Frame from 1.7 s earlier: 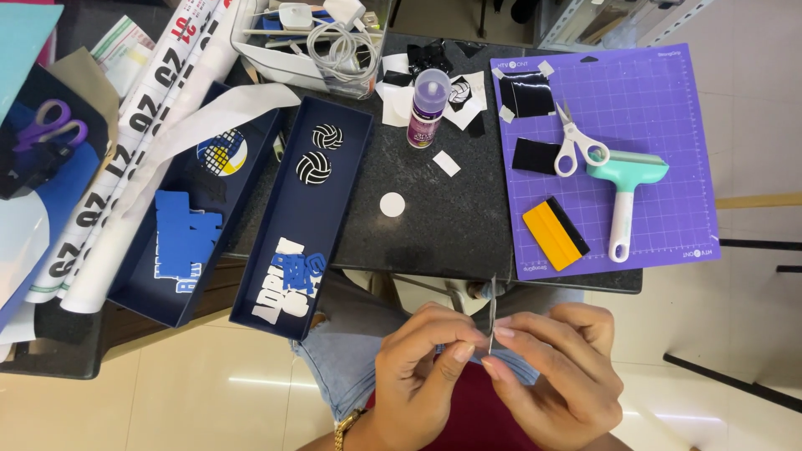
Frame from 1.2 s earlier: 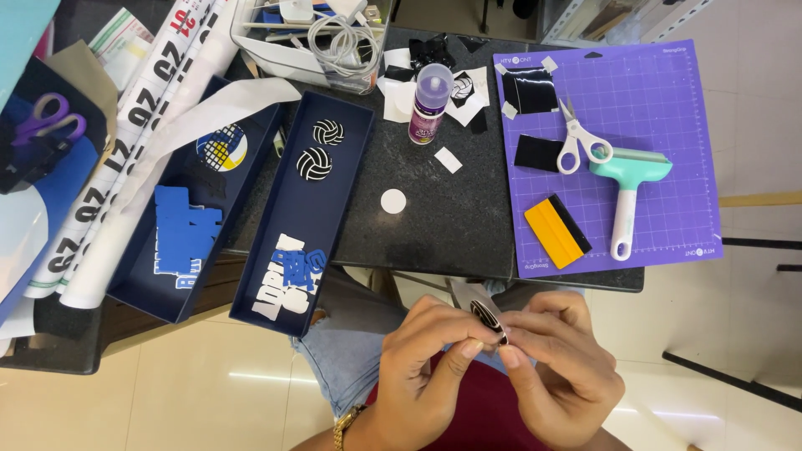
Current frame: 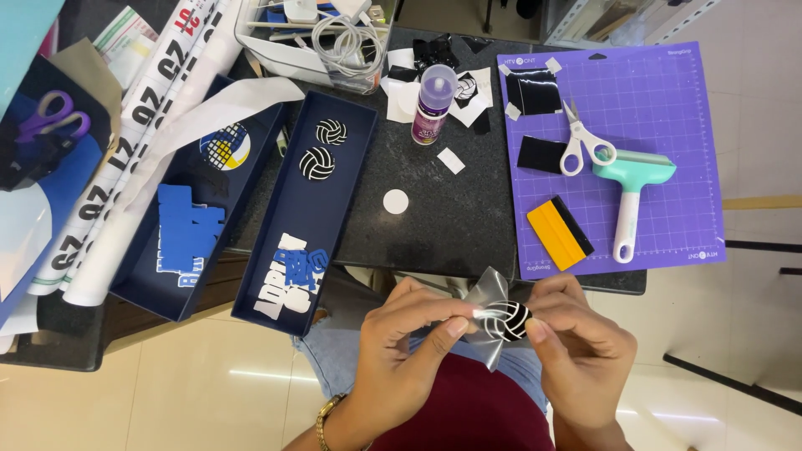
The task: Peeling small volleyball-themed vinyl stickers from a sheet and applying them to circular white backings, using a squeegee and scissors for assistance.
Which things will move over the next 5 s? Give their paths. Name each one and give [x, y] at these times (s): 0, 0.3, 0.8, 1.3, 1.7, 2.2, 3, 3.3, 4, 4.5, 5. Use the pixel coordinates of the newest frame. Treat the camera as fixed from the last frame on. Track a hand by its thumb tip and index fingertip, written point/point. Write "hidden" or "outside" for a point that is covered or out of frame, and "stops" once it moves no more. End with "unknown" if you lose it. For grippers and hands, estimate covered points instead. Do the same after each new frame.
black and white volleyball sticker disc: [508, 321] [513, 322] [518, 320] [541, 312] [547, 265] [495, 247] [467, 280] [477, 274] [464, 270] [465, 278] [472, 283]
clear transfer tape square: [489, 313] [490, 314] [480, 321] [453, 304] [433, 238] [448, 231] stops
left hand: [466, 319]/[480, 312] [461, 319]/[475, 310] [445, 314]/[460, 306] [412, 296]/[423, 285] [413, 233]/[411, 214] [425, 243]/[432, 234] [459, 267]/[464, 280] [469, 291]/[468, 280] [457, 280]/[457, 277] [462, 285]/[461, 282] [467, 291]/[466, 290]
right hand: [526, 320]/[520, 329] [533, 320]/[526, 334] [541, 320]/[534, 332] [565, 317]/[565, 310] [569, 273]/[562, 270] [510, 250]/[508, 251] [480, 277]/[478, 278] [494, 272]/[491, 273] [477, 281]/[475, 286] [481, 276]/[477, 269] [483, 272]/[484, 281]

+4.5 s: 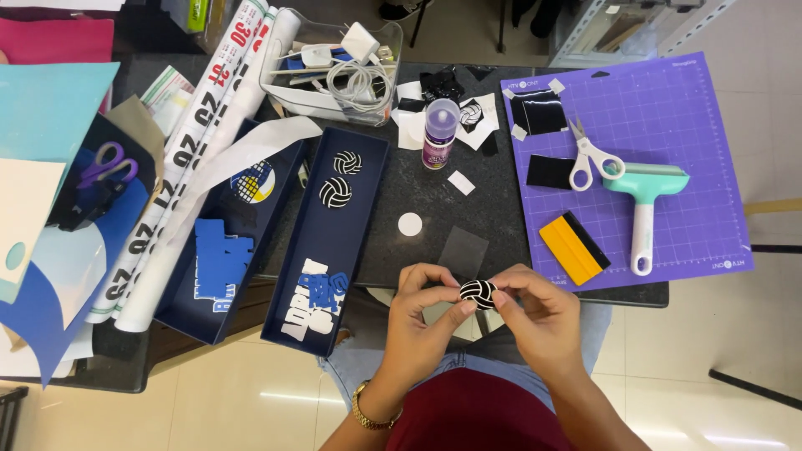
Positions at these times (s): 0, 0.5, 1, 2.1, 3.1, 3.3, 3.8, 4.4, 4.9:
black and white volleyball sticker disc: [477, 296] [484, 300] [481, 301] [469, 291] [306, 255] [306, 264] [341, 173] [433, 246] [430, 252]
left hand: [474, 303]/[473, 299] [479, 308]/[479, 307] [476, 307]/[475, 307] [472, 351]/[466, 282] [349, 249]/[295, 230] [356, 264]/[299, 241] [369, 173]/[352, 142] [467, 265]/[431, 226] [465, 270]/[430, 230]
right hand: [494, 293]/[490, 286] [496, 289]/[496, 298] [492, 295]/[488, 290] [477, 304]/[477, 307] [490, 287]/[484, 277] [492, 287]/[485, 275] [511, 281]/[504, 274] [452, 259]/[452, 245] [451, 260]/[444, 261]

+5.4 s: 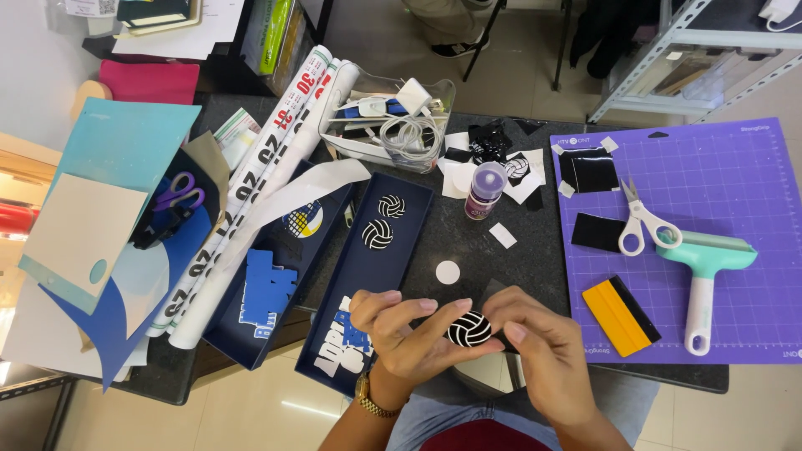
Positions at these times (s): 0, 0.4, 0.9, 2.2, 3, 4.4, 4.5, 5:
black and white volleyball sticker disc: [469, 330] [469, 332] [392, 209] stops
black vinyl piece: [598, 232] [598, 232] [598, 232] [595, 239] [586, 322] [609, 412] [604, 410] [588, 391]
white-handled scissors: [639, 214] [639, 214] [639, 214] hidden [639, 216] [631, 443] [626, 437] [614, 419]
left hand: [504, 346]/[464, 306] [503, 349]/[466, 309] [402, 219]/[387, 191] [501, 338]/[498, 310] [572, 336]/[536, 288] [568, 402]/[564, 330] [567, 401]/[560, 330] [553, 385]/[541, 313]
right hand: [508, 324]/[490, 337] [489, 327]/[484, 339] [492, 411]/[490, 410] [593, 236]/[599, 228] [634, 240]/[650, 241] outside outside outside

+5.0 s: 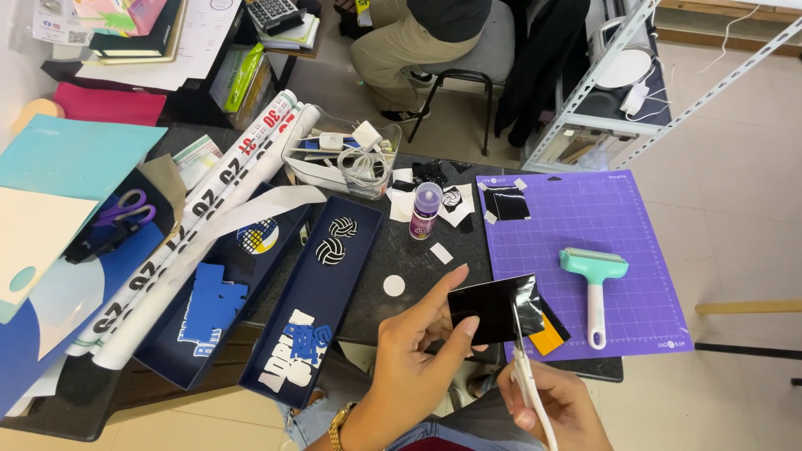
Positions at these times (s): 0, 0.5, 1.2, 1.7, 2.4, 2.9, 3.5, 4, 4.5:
black vinyl piece: [494, 311] [487, 306] [474, 283] [472, 283] [479, 287] [453, 226] [399, 275] [404, 341] hidden
white-handled scissors: [523, 365] [510, 342] [496, 311] [510, 319] [510, 312] [481, 234] [466, 220] [512, 218] [517, 264]
black vinyl offcut strip: hidden hidden [503, 281] hidden hidden hidden hidden hidden [435, 238]
left hand: [472, 322]/[462, 267] [471, 310]/[463, 259] [471, 289]/[467, 276] [462, 281]/[461, 269] [468, 281]/[473, 265] [446, 230]/[444, 216] [391, 273]/[391, 262] [415, 303]/[425, 284] unknown
right hand: [512, 406]/[524, 418] [501, 363]/[491, 379] [482, 329]/[481, 347] [507, 347]/[511, 369] [502, 330]/[502, 353] [475, 255]/[489, 274] [469, 241]/[476, 227] [508, 242]/[526, 224] [495, 292]/[499, 281]

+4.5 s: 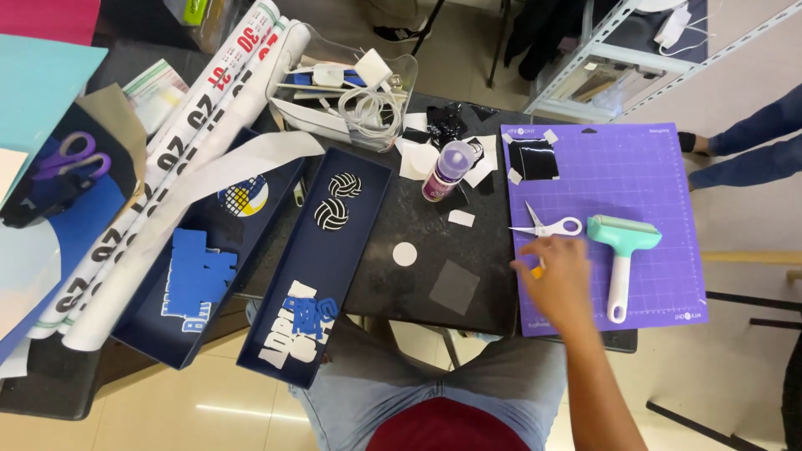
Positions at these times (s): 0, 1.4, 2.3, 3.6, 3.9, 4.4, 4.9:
clear transfer tape square: [454, 287] [476, 319] [463, 321] [462, 306] [461, 306] stops
orange squeegee with black edge: [541, 271] [541, 271] [541, 271] [541, 271] [541, 271] [555, 290] [486, 305]
right hand: [520, 267]/[525, 254] [500, 328]/[497, 317] [477, 328]/[477, 324] [475, 296]/[482, 306] [474, 296]/[484, 308] [542, 295]/[578, 287] [471, 314]/[496, 278]

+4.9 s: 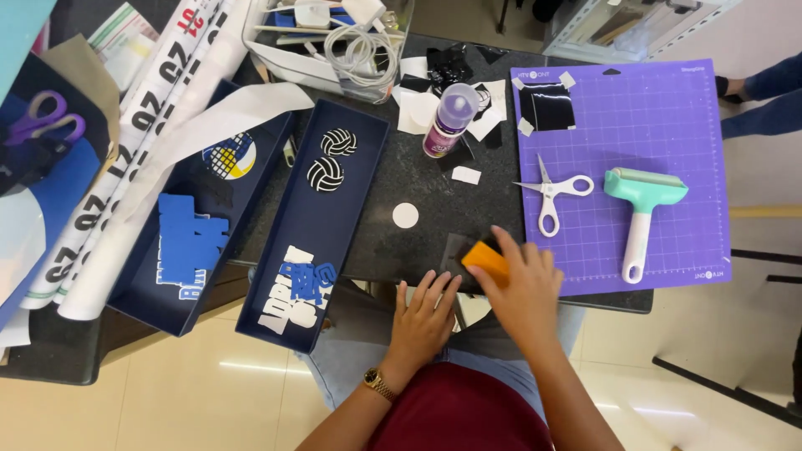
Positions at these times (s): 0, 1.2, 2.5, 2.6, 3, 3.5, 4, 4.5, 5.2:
orange squeegee with black edge: [489, 261] [469, 234] [468, 265] [477, 248] [483, 244] [488, 256] [483, 261] [487, 261] [492, 239]
left hand: [452, 307]/[461, 280] [440, 305]/[457, 282] stops
right hand: [472, 270]/[500, 232] [456, 242]/[471, 209] [455, 268]/[469, 234] [461, 259]/[476, 227] [468, 255]/[486, 224] [471, 263]/[491, 233] [470, 264]/[490, 234] [473, 265]/[494, 234] [475, 253]/[495, 221]

